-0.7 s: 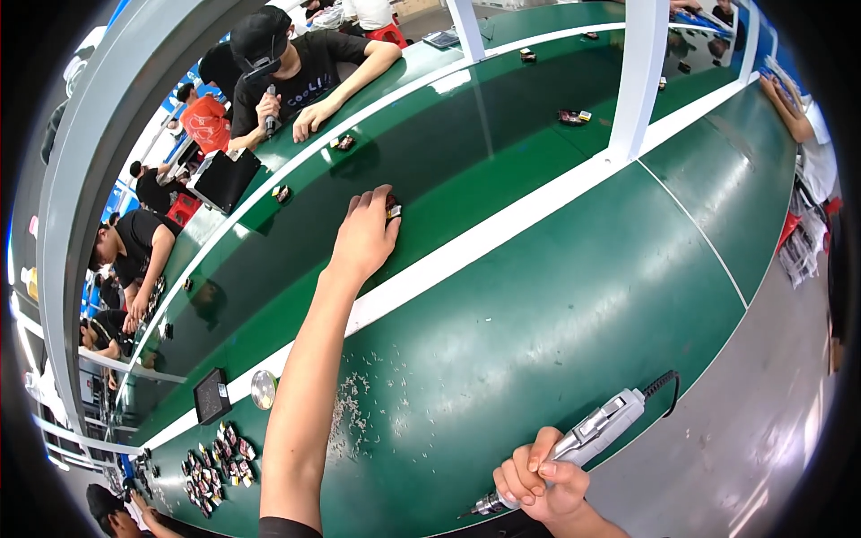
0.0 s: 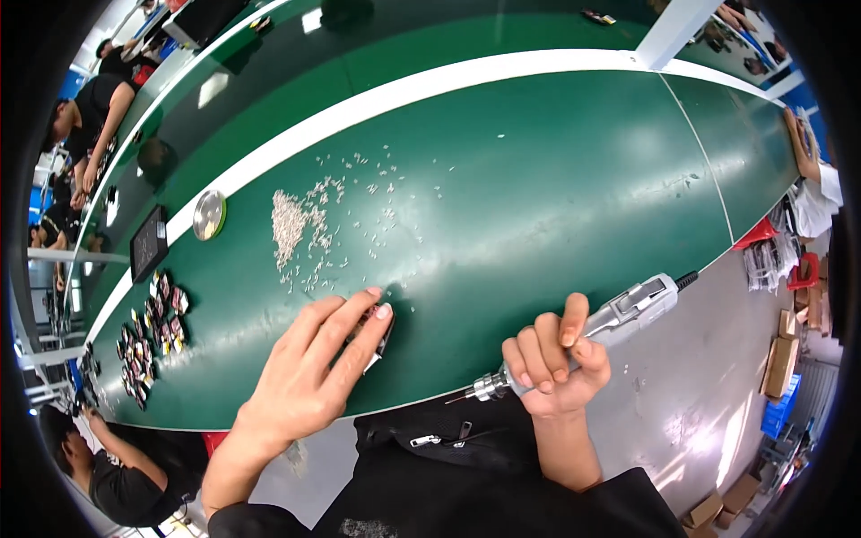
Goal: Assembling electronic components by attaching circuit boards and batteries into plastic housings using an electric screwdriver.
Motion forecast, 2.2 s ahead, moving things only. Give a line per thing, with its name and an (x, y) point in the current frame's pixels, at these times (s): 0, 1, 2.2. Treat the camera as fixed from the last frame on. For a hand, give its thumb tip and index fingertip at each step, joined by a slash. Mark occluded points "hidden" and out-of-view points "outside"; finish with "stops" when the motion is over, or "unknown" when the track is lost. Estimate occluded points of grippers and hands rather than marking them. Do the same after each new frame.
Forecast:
silver electric screwdriver: (587, 336) (477, 406) (533, 419)
small black plastic housing with circuit board: (377, 334) (414, 379) (427, 390)
left hand: (359, 350)/(382, 309) (391, 396)/(401, 365) (403, 410)/(414, 383)
right hand: (578, 340)/(567, 342) (444, 415)/(437, 417) (573, 416)/(531, 414)

